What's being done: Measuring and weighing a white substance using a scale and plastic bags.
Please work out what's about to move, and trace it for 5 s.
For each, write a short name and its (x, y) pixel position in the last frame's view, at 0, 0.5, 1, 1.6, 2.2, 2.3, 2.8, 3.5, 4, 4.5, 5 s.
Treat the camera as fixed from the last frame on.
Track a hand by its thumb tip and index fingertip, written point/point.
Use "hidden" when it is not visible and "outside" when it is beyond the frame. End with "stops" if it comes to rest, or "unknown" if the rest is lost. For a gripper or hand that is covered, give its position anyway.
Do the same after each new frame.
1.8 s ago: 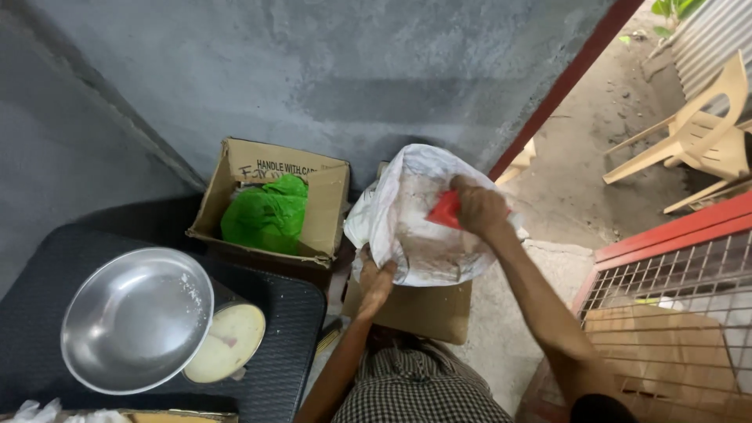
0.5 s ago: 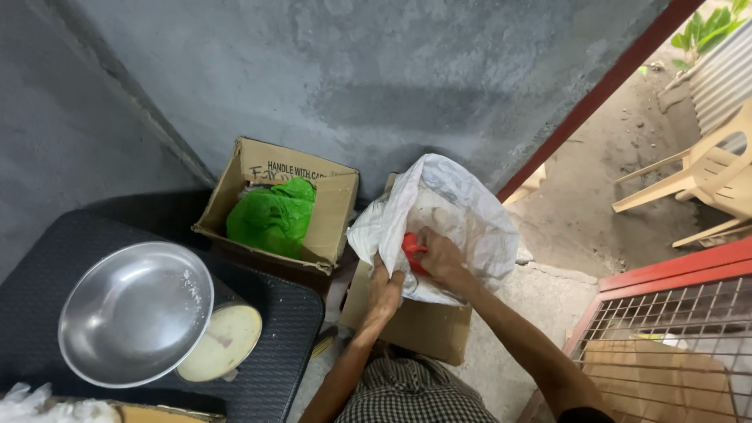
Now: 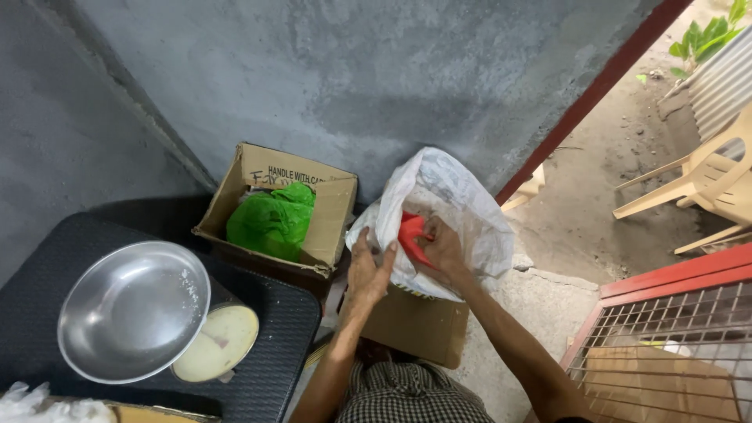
red plastic scoop: (412, 237) (434, 236) (444, 232) (452, 242) (312, 274) (263, 274) (164, 316) (108, 319) (99, 329) (108, 316) (196, 271)
small clear plastic bag: hidden hidden hidden (345, 250) (256, 263) (200, 263) (147, 316) (123, 308) (111, 306) (132, 308) (124, 309)
left hand: (395, 246)/(363, 226) (381, 243)/(368, 227) (378, 236)/(367, 223) (334, 233)/(331, 234) (259, 266)/(267, 254) (209, 271)/(225, 261) (116, 310)/(131, 300) (90, 298)/(115, 297) (72, 299)/(99, 296) (94, 298)/(117, 296) (105, 291)/(47, 280)
right hand: (416, 241)/(427, 233) (444, 249)/(459, 244) (457, 248)/(471, 246) (473, 251)/(492, 251) (331, 281)/(346, 274) (285, 283)/(302, 272) (186, 315)/(181, 297) (138, 306)/(106, 311) (125, 316)/(97, 323) (137, 295)/(112, 296) (234, 280)/(243, 254)

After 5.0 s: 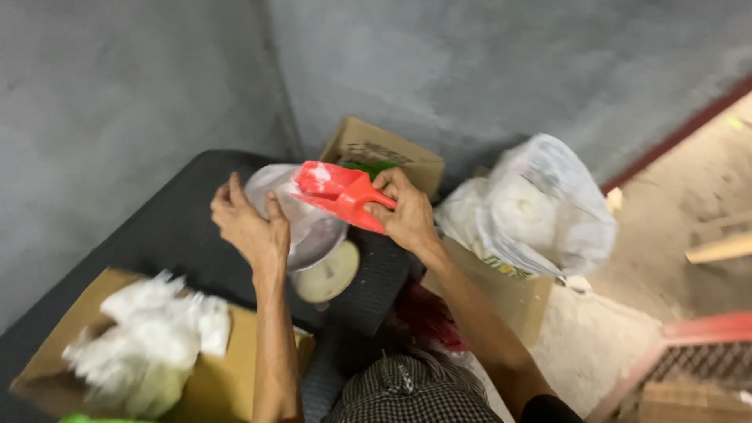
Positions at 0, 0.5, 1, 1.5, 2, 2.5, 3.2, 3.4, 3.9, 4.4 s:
red plastic scoop: (342, 194) (563, 214) (531, 205) (528, 214) (526, 239) (500, 238) (528, 222) (515, 216) (543, 222) (558, 199)
large white woven sack: (535, 209) (535, 209) (542, 211) (537, 215) (546, 222) (546, 220) (547, 216) (552, 214) (540, 213) (538, 219)
left hand: (273, 195)/(236, 177) (453, 201)/(446, 183) (502, 217)/(478, 183) (480, 232)/(469, 196) (500, 232)/(495, 201) (495, 228)/(490, 199) (506, 220)/(489, 191) (489, 203)/(475, 190) (481, 204)/(472, 193) (476, 212)/(461, 204)
right hand: (370, 208)/(382, 186) (581, 229)/(600, 215) (543, 218)/(545, 207) (541, 220)/(532, 212) (539, 237)/(532, 223) (509, 243)/(501, 221) (539, 231)/(549, 226) (526, 225)/(535, 221) (560, 236)/(573, 230) (583, 211)/(597, 204)

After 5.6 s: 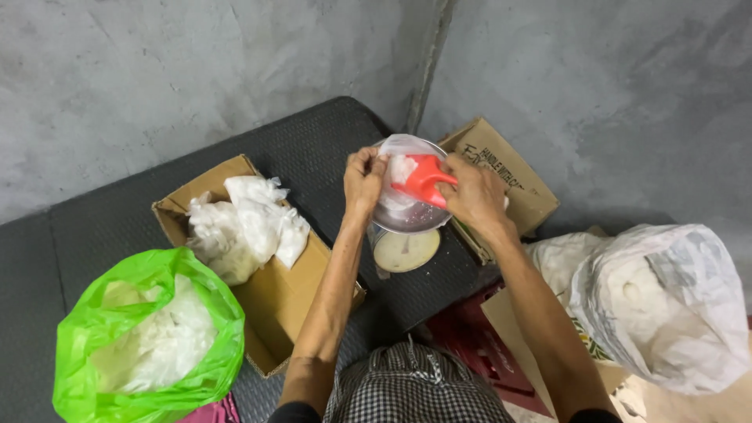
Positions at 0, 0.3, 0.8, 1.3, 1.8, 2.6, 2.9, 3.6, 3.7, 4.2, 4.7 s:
red plastic scoop: (423, 177) (432, 176) (413, 168) (421, 166) (458, 176) (705, 334) (641, 308) stops
small clear plastic bag: (399, 176) (398, 178) (392, 171) (398, 173) (412, 172) (450, 184) (450, 184) (450, 184) (450, 184) (440, 184) (423, 170)
left hand: (382, 155)/(384, 156) (376, 158)/(381, 157) (377, 150)/(381, 143) (380, 152)/(385, 144) (390, 158)/(389, 145) (600, 257)/(598, 251) (652, 286)/(655, 279) (702, 327)/(706, 293) (680, 321)/(695, 288) (440, 230)/(405, 213) (419, 203)/(385, 176)
right hand: (439, 186)/(444, 168) (449, 179)/(449, 162) (433, 177)/(429, 165) (440, 172)/(437, 160) (483, 192)/(496, 178) (728, 345)/(744, 342) (714, 303)/(711, 286) (727, 276)/(694, 261) (736, 272)/(727, 257) (564, 221)/(564, 195) (436, 166)/(455, 133)

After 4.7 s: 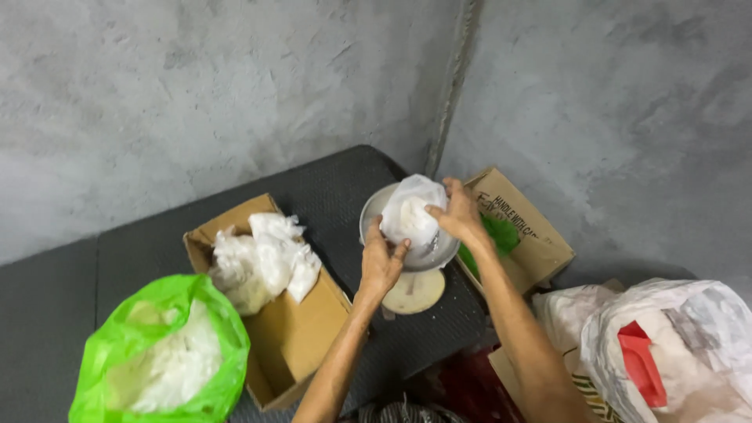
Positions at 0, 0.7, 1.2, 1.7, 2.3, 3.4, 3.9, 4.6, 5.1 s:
small clear plastic bag: (412, 211) (394, 198) (393, 194) (403, 187) (418, 203) (393, 242) (425, 222) (394, 246) (392, 231)
left hand: (407, 241)/(378, 215) (372, 184)/(370, 183) (351, 149)/(346, 144) (363, 137)/(355, 130) (404, 239)/(380, 185) (401, 234)/(402, 223) (415, 199)/(412, 195) (378, 236)/(384, 233) (380, 241)/(383, 237)
right hand: (427, 209)/(447, 179) (421, 173)/(421, 169) (449, 127)/(450, 121) (411, 242)/(416, 188) (394, 197)/(391, 190) (469, 209)/(472, 203) (407, 276)/(403, 266) (410, 206)/(411, 192) (386, 249)/(388, 241)

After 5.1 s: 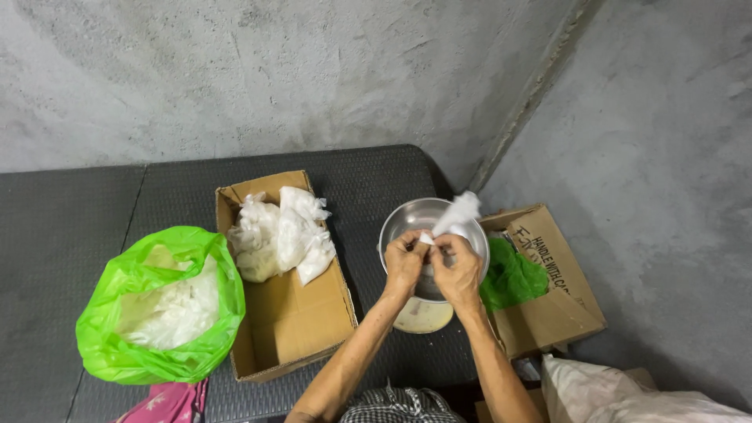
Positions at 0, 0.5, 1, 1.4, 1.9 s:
small clear plastic bag: (444, 231) (432, 243) (431, 245) (438, 256) (440, 248)
right hand: (433, 248)/(438, 241) (438, 239)/(440, 233) (437, 241)/(438, 233) (440, 248)/(437, 242) (442, 253)/(437, 218)

